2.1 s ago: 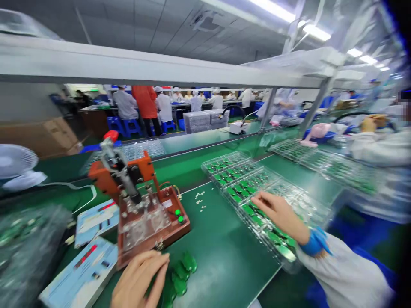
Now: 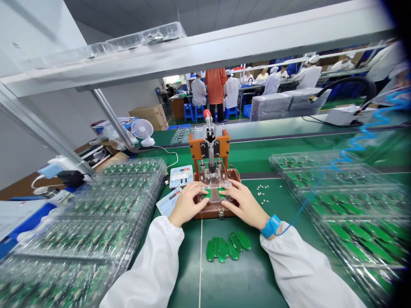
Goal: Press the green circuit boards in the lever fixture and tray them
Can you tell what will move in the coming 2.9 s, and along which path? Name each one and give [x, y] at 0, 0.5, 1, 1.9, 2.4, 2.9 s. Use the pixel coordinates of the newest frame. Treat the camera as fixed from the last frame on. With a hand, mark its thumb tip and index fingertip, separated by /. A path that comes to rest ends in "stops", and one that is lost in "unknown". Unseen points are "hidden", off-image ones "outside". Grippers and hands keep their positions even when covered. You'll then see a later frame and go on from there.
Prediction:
red-handled fixture lever: [207, 114] [207, 114] [206, 105] [210, 161] stops
left hand: [207, 197]/[208, 195] [211, 210]/[213, 208] [239, 245]/[242, 232] [239, 237]/[237, 234] [190, 192]/[191, 194] [185, 210]/[185, 181]
right hand: [223, 202]/[219, 194] [244, 164]/[241, 158] [200, 86]/[198, 104] [219, 173]/[205, 159] [215, 176]/[207, 159] [214, 176]/[206, 158]

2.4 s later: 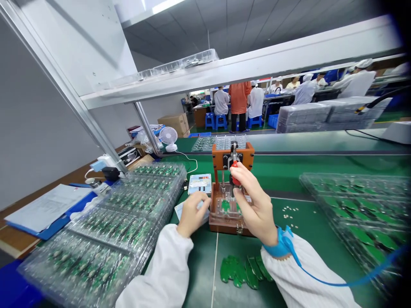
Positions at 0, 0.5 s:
left hand: [209, 201]/[209, 203] [201, 219]/[203, 188]

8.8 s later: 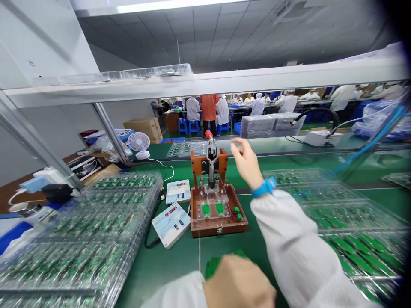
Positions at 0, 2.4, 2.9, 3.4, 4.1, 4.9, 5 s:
green oval circuit board: [220, 208] [351, 209] hidden hidden hidden hidden hidden
green oval circuit board: hidden [238, 256] [238, 256] [238, 256] [245, 262] [220, 209] [221, 208]
right hand: [229, 147]/[227, 145] [347, 202]/[350, 202] [339, 201]/[341, 198] [334, 188]/[339, 196] [250, 273]/[242, 260] [221, 215]/[219, 210] [222, 215]/[219, 211]

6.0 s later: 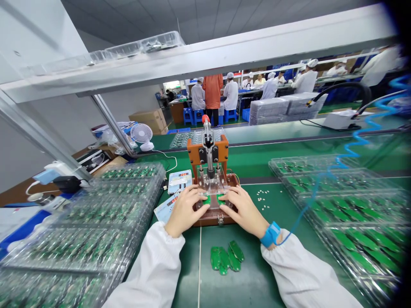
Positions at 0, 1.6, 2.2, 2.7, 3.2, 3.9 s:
red-handled fixture lever: [205, 119] [204, 117] [205, 156] [207, 164] [209, 162] [211, 162]
left hand: [207, 204]/[207, 201] [235, 241]/[236, 239] [236, 241]/[237, 238] [237, 240]/[236, 238] [206, 226]/[212, 228] [184, 218]/[184, 187]
right hand: [221, 206]/[219, 202] [198, 94]/[199, 105] [210, 164]/[194, 151] [211, 180]/[199, 170] [214, 181]/[202, 168] [214, 182]/[205, 167]

